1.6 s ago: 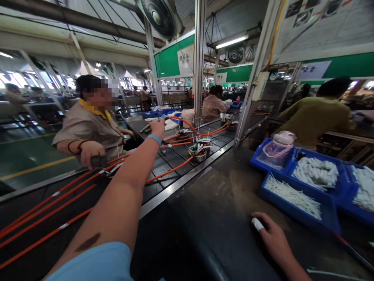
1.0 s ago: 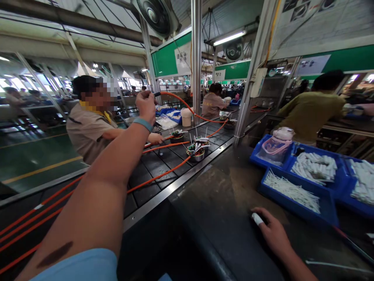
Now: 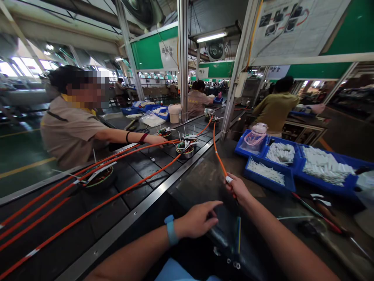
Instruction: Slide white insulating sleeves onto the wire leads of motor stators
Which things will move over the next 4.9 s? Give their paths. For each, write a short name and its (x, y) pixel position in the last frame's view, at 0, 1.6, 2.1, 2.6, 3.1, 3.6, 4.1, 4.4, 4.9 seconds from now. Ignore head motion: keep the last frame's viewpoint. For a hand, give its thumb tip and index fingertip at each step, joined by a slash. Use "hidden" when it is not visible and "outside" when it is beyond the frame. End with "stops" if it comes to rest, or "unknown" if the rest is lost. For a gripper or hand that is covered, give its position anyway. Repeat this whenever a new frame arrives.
motor stator with orange cable: (211, 118) (199, 135) (219, 132) (255, 201) (258, 208) (259, 210) (260, 205) (258, 204) (257, 204)
left hand: (218, 223)/(224, 204) (205, 138)/(201, 137) (225, 144)/(220, 143) (267, 231)/(259, 215) (276, 235)/(272, 219) (280, 237)/(275, 221) (277, 237)/(271, 225) (278, 235)/(272, 226) (278, 232)/(271, 226)

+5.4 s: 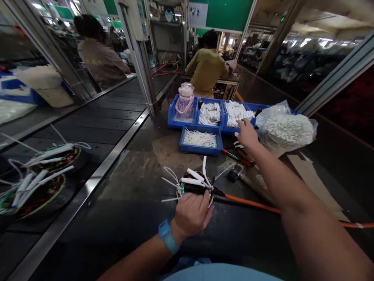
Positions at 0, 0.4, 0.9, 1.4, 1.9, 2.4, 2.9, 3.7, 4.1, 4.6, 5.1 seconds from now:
bunch of white insulating sleeves: hidden hidden hidden hidden hidden hidden (231, 121) (235, 119) (234, 138) (227, 163) (223, 164)
right hand: (239, 133)/(237, 122) (234, 125)/(228, 118) (233, 127)/(226, 117) (233, 127)/(226, 119) (232, 126)/(228, 118) (230, 126)/(227, 118) (230, 125)/(227, 116) (236, 123)/(232, 115) (239, 145)/(233, 136) (235, 168)/(225, 156) (236, 163)/(233, 159)

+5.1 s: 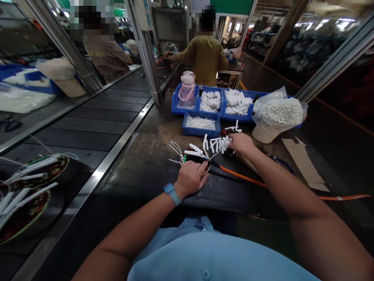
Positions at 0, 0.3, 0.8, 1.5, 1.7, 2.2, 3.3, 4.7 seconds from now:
white insulating sleeve: hidden hidden (224, 141) (217, 152) (216, 153) (210, 160) (212, 153) (212, 153)
white cable tie: hidden hidden hidden hidden hidden hidden (293, 123) (259, 149)
right hand: (231, 143)/(229, 140) (224, 147)/(223, 145) (225, 148)/(222, 144) (220, 153)/(218, 152) (219, 154)/(217, 153) (214, 160)/(208, 159) (290, 127)/(291, 120) (271, 161)/(275, 159)

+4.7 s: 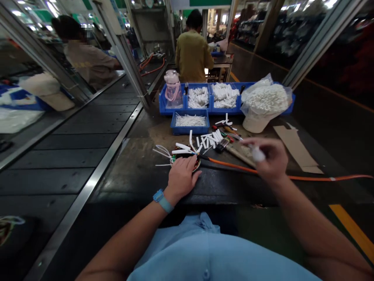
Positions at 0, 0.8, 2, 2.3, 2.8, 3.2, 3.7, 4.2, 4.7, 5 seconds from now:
white cable tie: (241, 140) (208, 184) (207, 183) (205, 184) (206, 185) (206, 185) (206, 184) (206, 184) (204, 181) (188, 170)
left hand: (199, 171)/(197, 157) (188, 175)/(185, 161) (191, 173)/(187, 166) (191, 172)/(188, 166) (190, 172)/(187, 166) (190, 172)/(188, 166) (191, 172)/(188, 166) (191, 172)/(188, 166) (194, 171)/(188, 167) (194, 163)/(196, 162)
right hand: (253, 151)/(256, 148) (228, 202)/(226, 201) (226, 209)/(222, 210) (226, 211)/(222, 213) (225, 210)/(223, 212) (226, 210)/(223, 211) (226, 211)/(224, 211) (225, 211)/(223, 213) (217, 200)/(213, 200) (199, 175)/(197, 172)

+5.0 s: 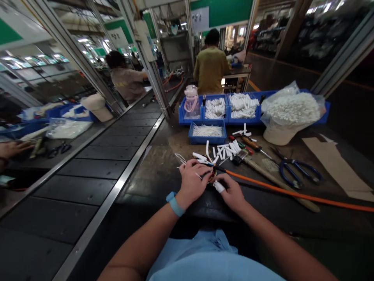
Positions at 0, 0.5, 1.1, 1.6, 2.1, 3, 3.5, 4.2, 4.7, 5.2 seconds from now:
motor stator with orange cable: (203, 171) (204, 175) (200, 175) (200, 175) (203, 174) (204, 175) (200, 176) (193, 170) (184, 171) (189, 176)
white cable tie: (205, 179) (215, 190) (216, 183) hidden hidden hidden hidden hidden hidden hidden
left hand: (211, 173)/(213, 171) (216, 178)/(214, 178) (214, 186)/(216, 183) (209, 188)/(207, 177) (214, 190)/(204, 182) (215, 188)/(206, 184) (198, 191)/(201, 175) (206, 190)/(200, 173) (167, 175)/(177, 159) (187, 193)/(189, 175)
right hand: (216, 186)/(214, 182) (215, 185)/(217, 181) (214, 189)/(217, 189) (224, 193)/(219, 197) (214, 176)/(213, 177) (215, 175)/(211, 175) unknown

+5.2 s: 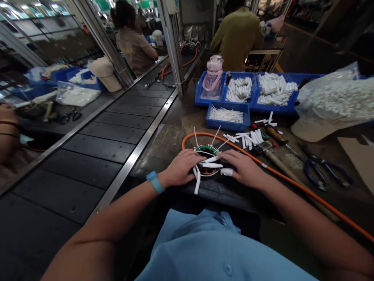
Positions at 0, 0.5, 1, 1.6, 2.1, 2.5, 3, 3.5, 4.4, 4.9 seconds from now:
white insulating sleeve: hidden hidden hidden hidden hidden hidden (239, 136) (220, 177) (211, 181) (211, 177)
right hand: (223, 169)/(215, 156) (221, 162)/(217, 162) (221, 159)/(217, 158) (201, 194)/(194, 187) (217, 170)/(209, 167) (214, 177)/(204, 172) (241, 142)/(238, 140) (229, 175)/(224, 162) (220, 195)/(217, 189) (217, 180)/(217, 173)

